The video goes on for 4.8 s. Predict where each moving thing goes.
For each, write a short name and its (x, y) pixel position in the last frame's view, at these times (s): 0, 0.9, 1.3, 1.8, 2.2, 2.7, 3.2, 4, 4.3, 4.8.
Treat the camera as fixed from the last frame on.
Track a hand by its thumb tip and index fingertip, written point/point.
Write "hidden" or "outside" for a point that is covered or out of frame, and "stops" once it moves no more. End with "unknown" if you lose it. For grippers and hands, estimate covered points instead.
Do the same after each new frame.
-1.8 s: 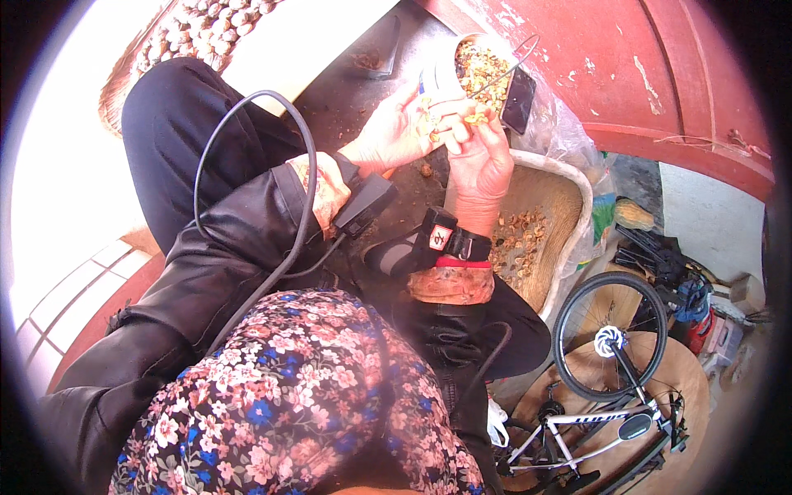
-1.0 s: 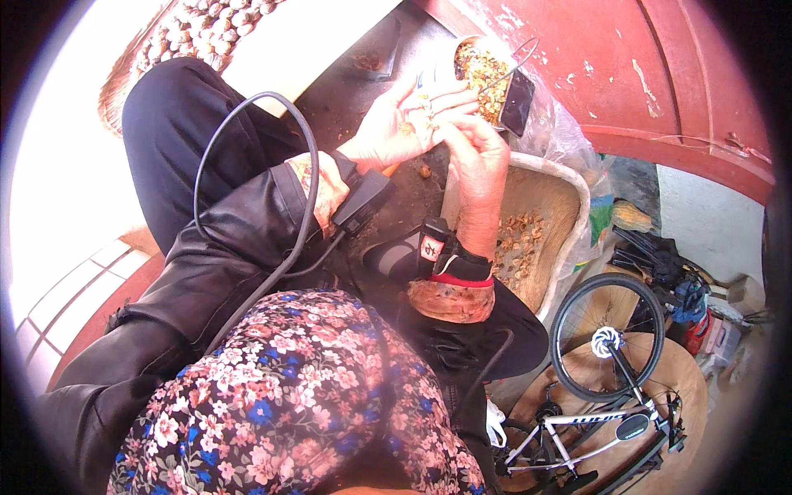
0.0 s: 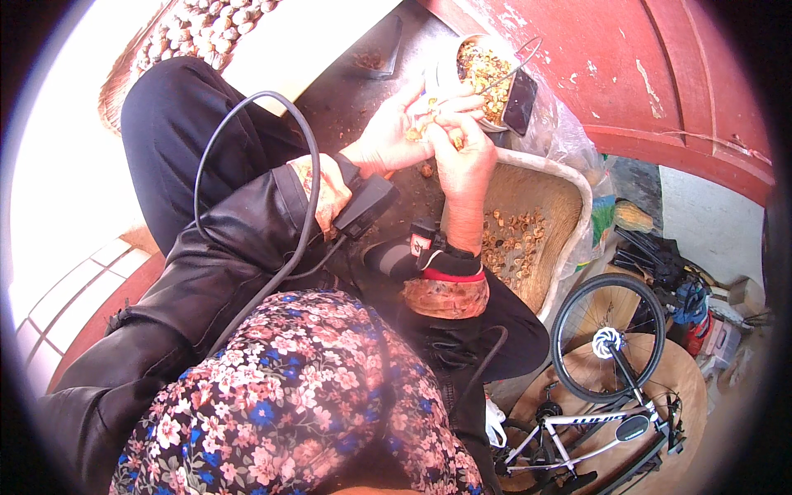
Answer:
walnut shell fragments: (417, 129) (412, 131) (410, 132) (408, 131) (412, 119) (434, 113) (443, 122) (432, 140) (435, 139) (450, 149)
walnut kernel pieces: (455, 137) (449, 140) (453, 139) (467, 146) (504, 122) hidden hidden hidden hidden hidden
left hand: (422, 77)/(467, 88) (419, 79)/(467, 90) (420, 78)/(466, 89) (418, 82)/(462, 91) (403, 98)/(435, 108) (416, 80)/(461, 92) (417, 76)/(470, 86) (424, 81)/(478, 106) (420, 77)/(479, 100) (438, 86)/(495, 122)
right hand: (434, 125)/(443, 118) (422, 135)/(430, 125) (431, 128)/(440, 119) (472, 123)/(467, 120) (528, 111)/(507, 105) (503, 106)/(500, 98) (444, 136)/(450, 128) (440, 136)/(447, 124) (451, 126)/(453, 115) (488, 128)/(489, 119)

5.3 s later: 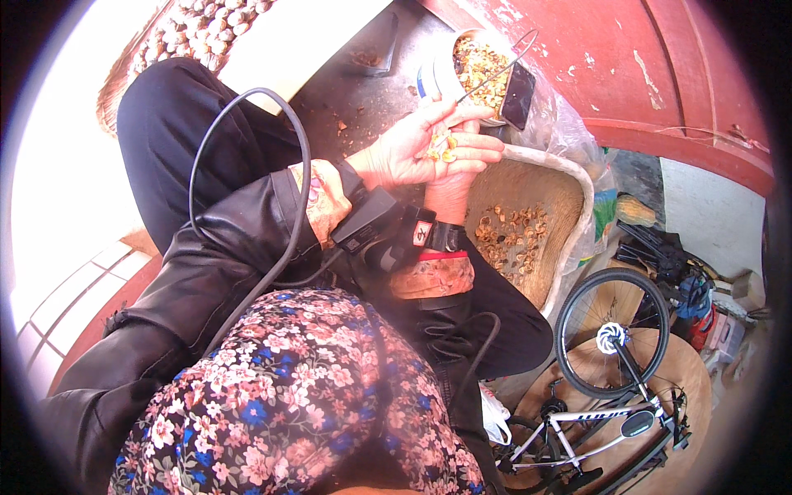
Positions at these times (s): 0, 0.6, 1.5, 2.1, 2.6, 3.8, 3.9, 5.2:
hammer with red head and yellow handle: (388, 168) (388, 168) (388, 168) (388, 168) (388, 168) (408, 158) (409, 156) (393, 164)
walnut shell fragments: (442, 147) (441, 148) (415, 120) (407, 120) hidden hidden hidden hidden
left hand: (448, 98)/(488, 115) (458, 114)/(485, 119) (431, 99)/(457, 86) (405, 84)/(441, 87) (456, 157)/(468, 164) (352, 171)/(350, 156) (351, 172)/(349, 156) (314, 180)/(312, 174)
right hand: (472, 125)/(453, 107) (474, 124)/(449, 98) (519, 127)/(460, 89) (547, 80)/(532, 77) (601, 116)/(585, 102) (382, 161)/(387, 167) (384, 162)/(390, 168) (366, 171)/(370, 177)

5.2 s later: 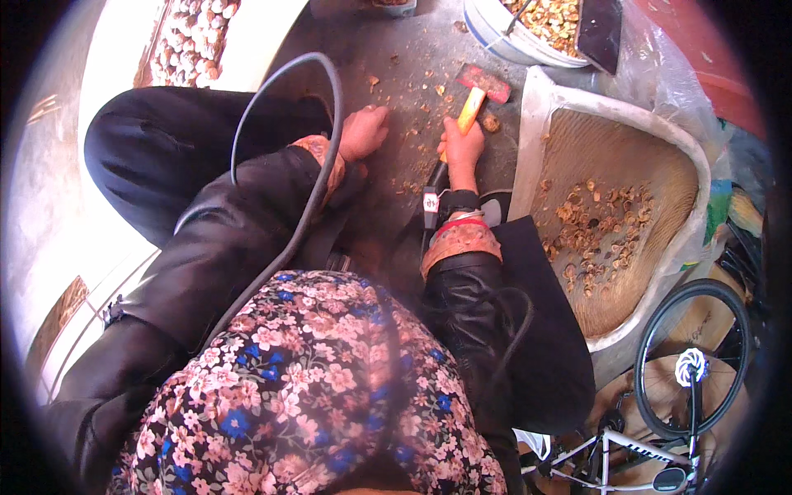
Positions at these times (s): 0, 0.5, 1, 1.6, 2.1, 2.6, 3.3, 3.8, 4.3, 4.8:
hammer with red head and yellow handle: (469, 111) (464, 114) (478, 108) (473, 88) (448, 104) (428, 111) (445, 98) (436, 104) (434, 94) (435, 95)
walnut: (491, 123) (491, 123) hidden hidden (397, 64) (388, 62) (390, 57) (394, 64) (391, 61) (388, 60)
left hand: (384, 129)/(381, 122) outside (449, 117)/(456, 102) (462, 113)/(463, 100) (404, 84)/(398, 66) (413, 84)/(408, 64) (407, 77)/(405, 57) (414, 81)/(411, 63) (413, 78)/(408, 63) (410, 78)/(403, 61)
right hand: (446, 118)/(453, 124) (440, 123)/(448, 128) (454, 114)/(461, 124) (450, 96)/(452, 108) (434, 117)/(454, 121) (406, 121)/(427, 125) (414, 105)/(436, 117) (412, 114)/(427, 124) (403, 101)/(430, 108) (402, 103)/(429, 112)

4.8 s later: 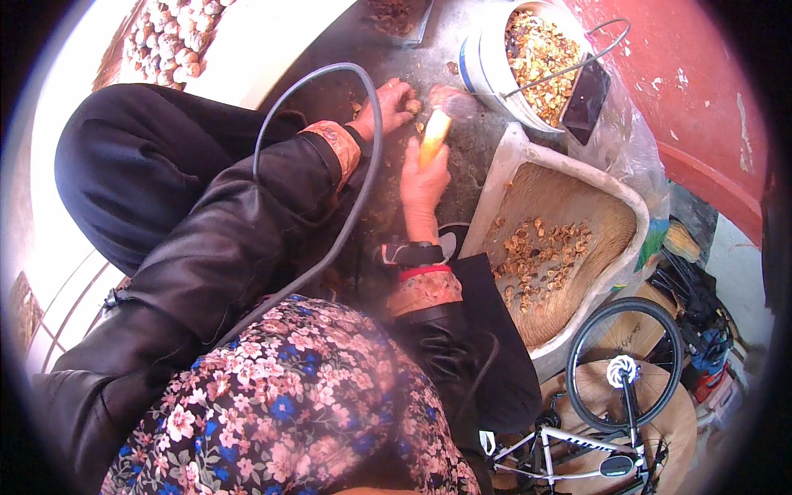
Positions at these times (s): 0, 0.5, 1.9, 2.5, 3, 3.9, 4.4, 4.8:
hammer with red head and yellow handle: (433, 137) (424, 136) (425, 133) (426, 132) (441, 136) (454, 199) stops
walnut: (412, 106) (410, 104) (408, 103) (410, 100) (414, 94) (520, 122) (537, 138) (529, 141)
left hand: (411, 115)/(409, 99) (413, 113)/(410, 99) (411, 110)/(408, 95) (414, 110)/(410, 94) (420, 105)/(417, 91) (517, 104)/(537, 107) (527, 115)/(550, 127) (522, 123)/(537, 125)
right hand: (408, 141)/(425, 151) (404, 140)/(423, 148) (404, 139)/(423, 149) (403, 137)/(423, 147) (420, 138)/(421, 147) (505, 126)/(534, 104) (523, 152)/(551, 131) (516, 150)/(549, 135)

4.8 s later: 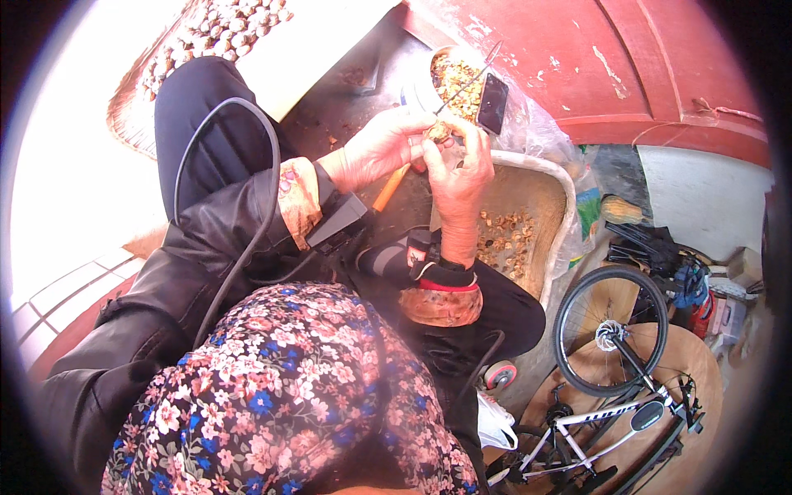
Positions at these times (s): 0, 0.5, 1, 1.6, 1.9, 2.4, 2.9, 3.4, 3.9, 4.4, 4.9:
walnut: (439, 131) (430, 125) (423, 123) (432, 145) (433, 140) (450, 138) (463, 148) (443, 139) (447, 149) stops
left hand: (430, 119)/(442, 119) (423, 109)/(438, 111) (412, 106)/(429, 111) (435, 126)/(436, 132) (436, 121)/(434, 128) (445, 145)/(443, 130) (450, 151)/(456, 140) (439, 130)/(448, 133) (442, 136)/(453, 145) stops
right hand: (431, 140)/(452, 121) (431, 144)/(445, 136) (455, 159)/(465, 150) (440, 143)/(444, 132) (443, 139)/(443, 133) (464, 140)/(461, 132) (480, 144)/(465, 142) (453, 140)/(454, 138) (460, 144)/(455, 135) (459, 142)/(457, 136) (451, 157)/(455, 153)

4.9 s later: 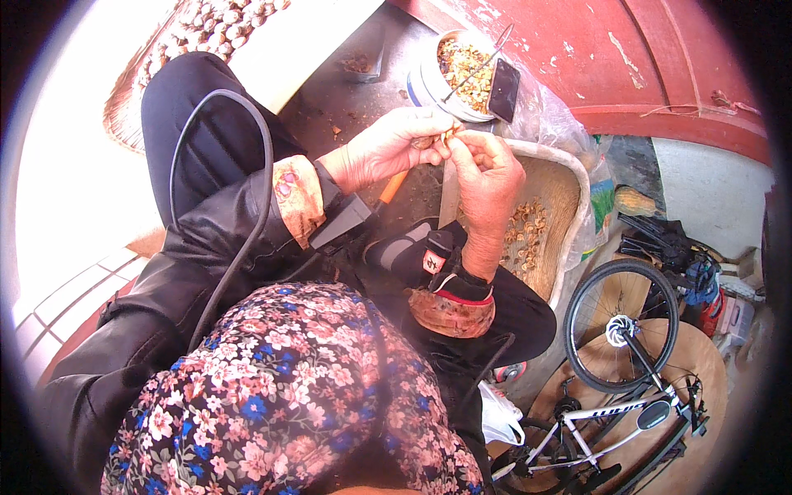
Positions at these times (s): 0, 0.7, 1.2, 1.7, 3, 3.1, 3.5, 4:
left hand: (443, 120)/(456, 127) (441, 125)/(451, 130) (445, 123)/(456, 129) (444, 125)/(454, 130) (439, 112)/(457, 117) (438, 113)/(455, 116) (439, 110)/(454, 107) (448, 123)/(460, 125)

